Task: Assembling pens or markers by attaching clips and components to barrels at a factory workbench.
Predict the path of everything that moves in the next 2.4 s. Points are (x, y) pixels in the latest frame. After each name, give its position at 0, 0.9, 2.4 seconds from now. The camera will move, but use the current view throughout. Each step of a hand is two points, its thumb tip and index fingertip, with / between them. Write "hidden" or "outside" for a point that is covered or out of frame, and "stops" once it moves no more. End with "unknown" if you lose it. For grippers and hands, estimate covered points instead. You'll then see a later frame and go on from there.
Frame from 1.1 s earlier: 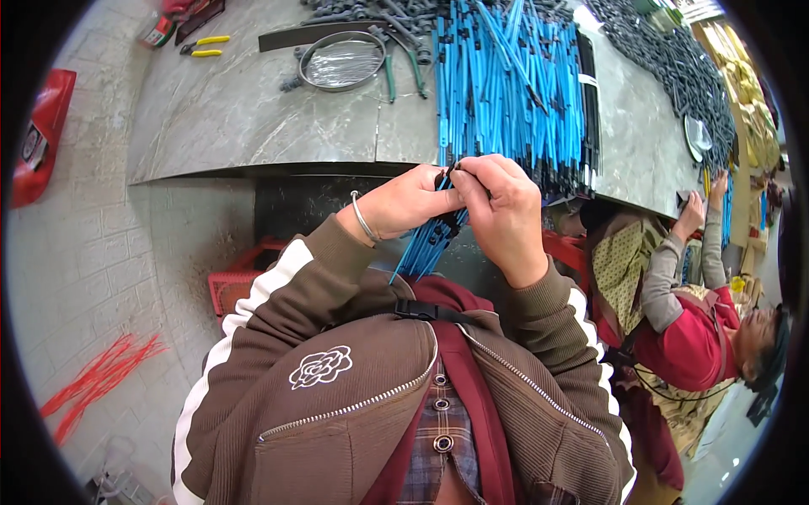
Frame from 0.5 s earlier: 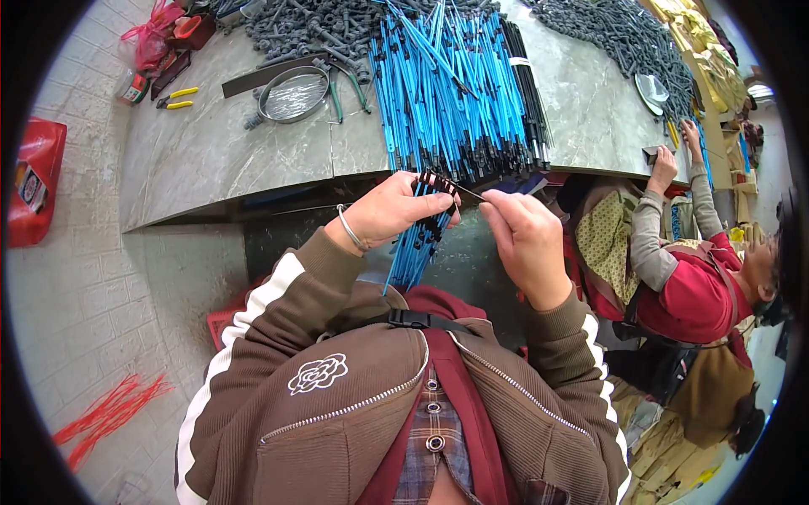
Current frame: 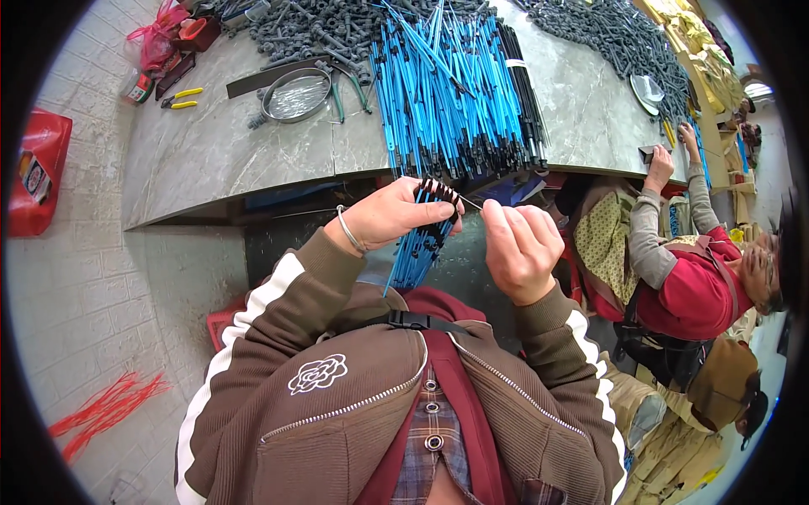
bundle of blue rods with black tips: (422, 237) (441, 263) (373, 32)
left hand: (450, 208)/(461, 211) (446, 218)/(457, 213) outside
right hand: (492, 222)/(493, 198) (473, 226)/(480, 227) (367, 81)/(412, 25)

